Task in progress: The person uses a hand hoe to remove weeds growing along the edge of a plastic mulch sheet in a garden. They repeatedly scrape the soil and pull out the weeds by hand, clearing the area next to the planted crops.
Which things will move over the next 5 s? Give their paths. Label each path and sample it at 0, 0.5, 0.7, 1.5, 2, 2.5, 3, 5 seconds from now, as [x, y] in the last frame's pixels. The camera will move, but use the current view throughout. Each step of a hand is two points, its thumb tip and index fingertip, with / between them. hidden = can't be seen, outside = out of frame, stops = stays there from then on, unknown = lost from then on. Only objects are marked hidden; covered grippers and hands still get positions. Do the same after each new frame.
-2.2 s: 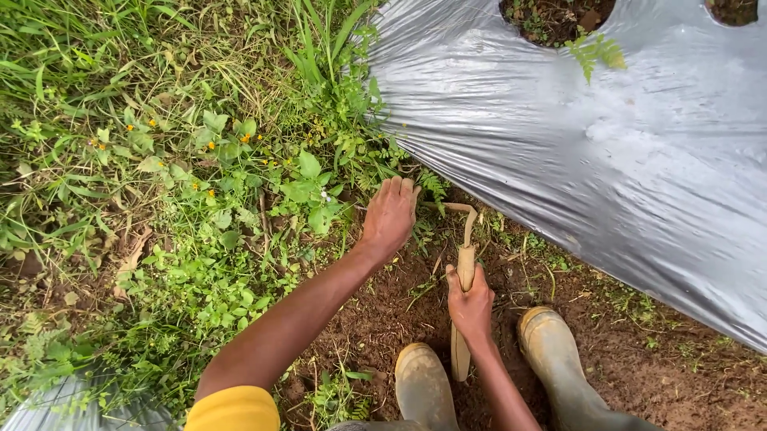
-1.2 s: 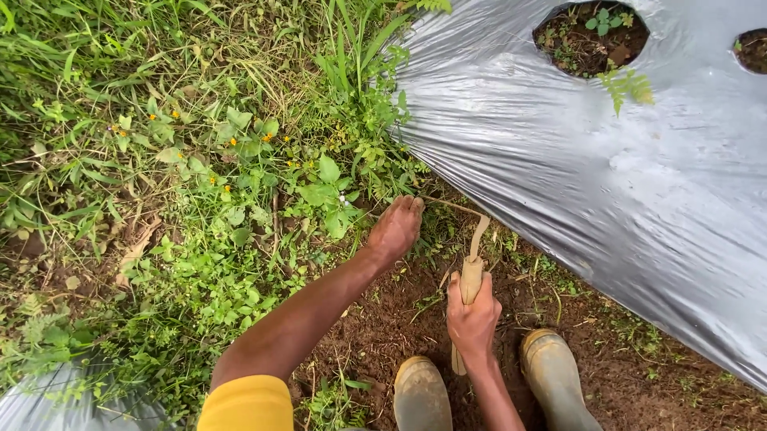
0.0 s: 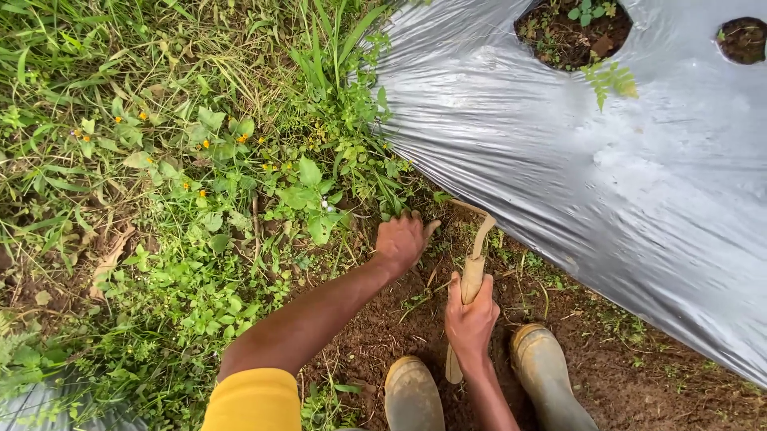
hand hoe with wooden handle: [473, 271] [456, 260] [465, 266] [462, 277] [472, 283] [470, 280] [490, 283] [478, 274]
left hand: [430, 228]/[418, 236] [415, 235]/[415, 247] [421, 236]/[420, 245] [407, 250]/[402, 248] [423, 251]/[415, 221] [404, 231]/[399, 219] [414, 257]/[411, 234] [369, 297]/[370, 295]
right hand: [454, 279]/[463, 282] [448, 276]/[454, 278] [449, 275]/[455, 277] [450, 289]/[457, 293] [457, 290]/[464, 292] [455, 291]/[463, 289] [468, 289]/[476, 298] [462, 280]/[460, 281]

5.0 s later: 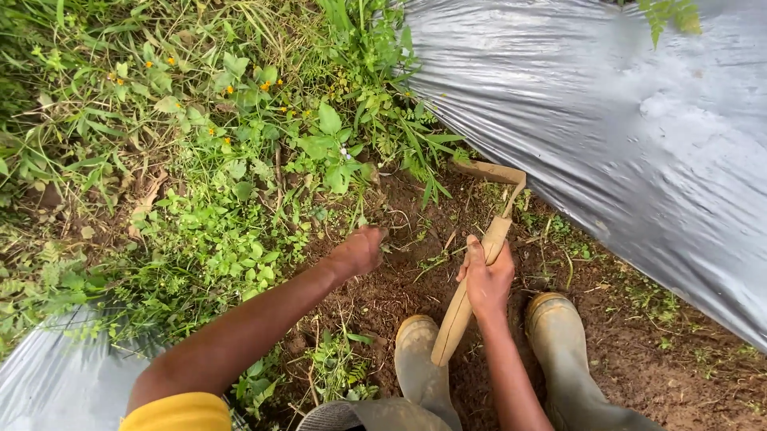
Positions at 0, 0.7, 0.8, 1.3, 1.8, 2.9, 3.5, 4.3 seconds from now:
hand hoe with wooden handle: [494, 236] [408, 279] [421, 269] [403, 322] [473, 270] [390, 377] [387, 407] [403, 373]
clump of pulled weeds: [337, 363] [333, 391] [352, 407] stops
left hand: [382, 256]/[384, 254] [324, 377]/[327, 361] [346, 373]/[327, 364] [326, 364]/[323, 357] [354, 328]/[361, 354] [331, 343]/[325, 316] [352, 372]/[333, 326] [316, 381]/[316, 377]
right hand: [476, 241]/[475, 243] [397, 281]/[392, 289] [407, 268]/[401, 274] [387, 324]/[390, 338] [456, 275]/[456, 284] [380, 382]/[380, 392] [374, 414]/[378, 425] [393, 384]/[397, 392]

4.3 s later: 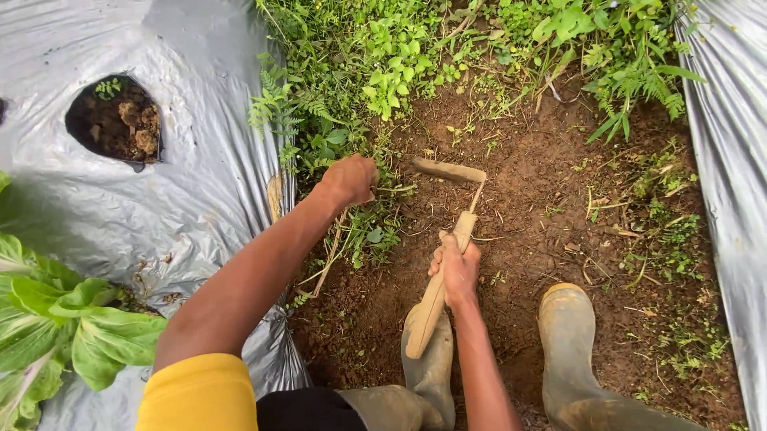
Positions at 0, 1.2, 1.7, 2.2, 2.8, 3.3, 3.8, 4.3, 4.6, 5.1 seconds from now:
hand hoe with wooden handle: [461, 230] [513, 237] [481, 237] [473, 239] [522, 234] [545, 237] [554, 229] [464, 228] [538, 235] [431, 247]
left hand: [370, 188]/[369, 187] [383, 194]/[382, 200] [410, 195]/[410, 183] [405, 199]/[404, 180] [412, 192]/[411, 173] [413, 194]/[411, 175] [413, 195]/[412, 175] [406, 158]/[407, 136] [441, 228]/[459, 207] [364, 211]/[375, 203]
right hand: [446, 231]/[442, 241] [496, 225]/[486, 229] [486, 229]/[479, 233] [463, 230]/[457, 237] [504, 226]/[497, 235] [521, 222]/[515, 229] [523, 220]/[518, 228] [444, 228]/[436, 234] [511, 223]/[505, 230] [414, 240]/[412, 246]

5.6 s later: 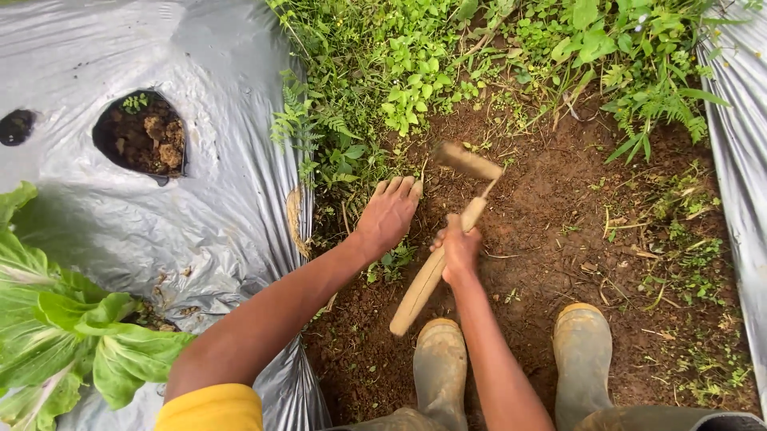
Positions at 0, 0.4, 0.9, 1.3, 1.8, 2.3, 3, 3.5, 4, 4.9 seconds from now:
hand hoe with wooden handle: [470, 215] [462, 250] [563, 242] [525, 227] [447, 230] [485, 231] [694, 243] [717, 276] [706, 292] [678, 326]
clump of pulled weeds: [386, 262] [386, 262] [380, 266] [383, 266] [379, 206] stops
left hand: [393, 210]/[419, 190] [429, 219]/[444, 176] [392, 238]/[393, 231] [396, 232]/[395, 215] [415, 213]/[407, 178] [448, 199]/[439, 204] [535, 275]/[525, 261] [614, 287]/[603, 267] [672, 270]/[649, 258] [635, 271]/[614, 260]
right hand: [458, 218]/[455, 223] [441, 251]/[439, 260] [539, 230]/[535, 240] [507, 221]/[504, 235] [435, 232]/[434, 240] [475, 250]/[474, 254] [671, 262]/[691, 273] [700, 294]/[705, 300] [686, 311]/[694, 316] [663, 325]/[670, 333]

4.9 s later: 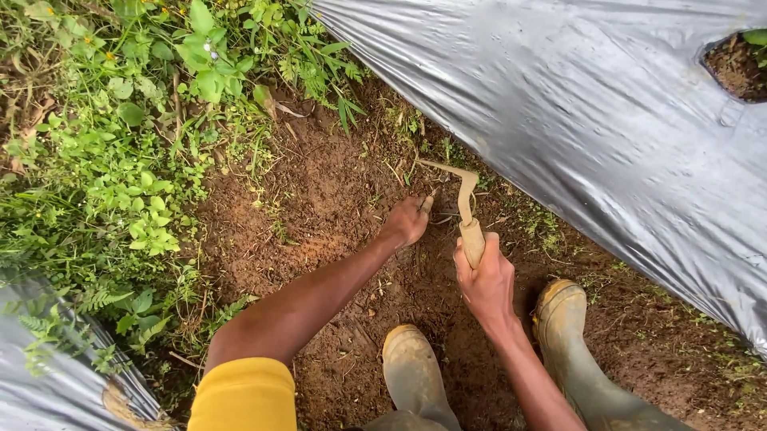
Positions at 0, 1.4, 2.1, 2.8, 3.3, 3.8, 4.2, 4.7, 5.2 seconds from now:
hand hoe with wooden handle: [472, 237] [499, 254] [488, 237] [476, 227] [482, 237] [483, 248] [493, 250] stops
left hand: [432, 207]/[424, 203] [430, 146]/[445, 170] [441, 152]/[450, 170] [438, 156]/[447, 179] [432, 166]/[442, 186] [412, 164]/[414, 170] [452, 165]/[431, 154] [450, 161]/[438, 157] [394, 251]/[397, 242]
right hand: [461, 247]/[473, 246] [478, 255]/[486, 258] [470, 243]/[477, 250] [470, 237]/[475, 239] [467, 247]/[472, 249] [467, 255]/[474, 256] [477, 258]/[484, 254] [479, 256]/[485, 256] [480, 249]/[485, 261]

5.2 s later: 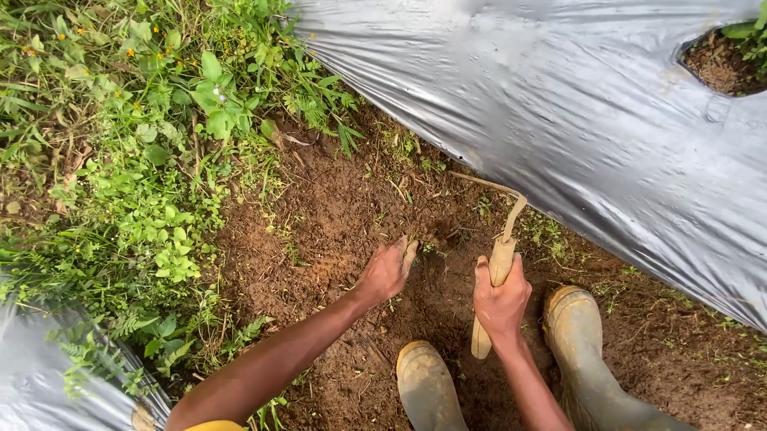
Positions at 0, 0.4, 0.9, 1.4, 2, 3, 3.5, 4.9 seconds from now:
hand hoe with wooden handle: [501, 255] [456, 245] [437, 224] [437, 224] [480, 237] [494, 234] [505, 220] [521, 191]
clump of pulled weeds: [240, 338] [240, 338] [266, 396] [247, 348] stops
left hand: [402, 265]/[405, 256] [364, 288]/[360, 269] [279, 349]/[262, 332] [401, 208]/[392, 193] [414, 151]/[401, 145] [423, 175]/[423, 178] [431, 157]/[436, 170] [428, 163]/[454, 176]
right hand: [484, 259]/[489, 270] [441, 260]/[445, 268] [421, 237]/[426, 241] [430, 227]/[435, 228] [461, 242]/[466, 241] [470, 238]/[472, 240] [478, 227]/[480, 223] [500, 210]/[502, 214]

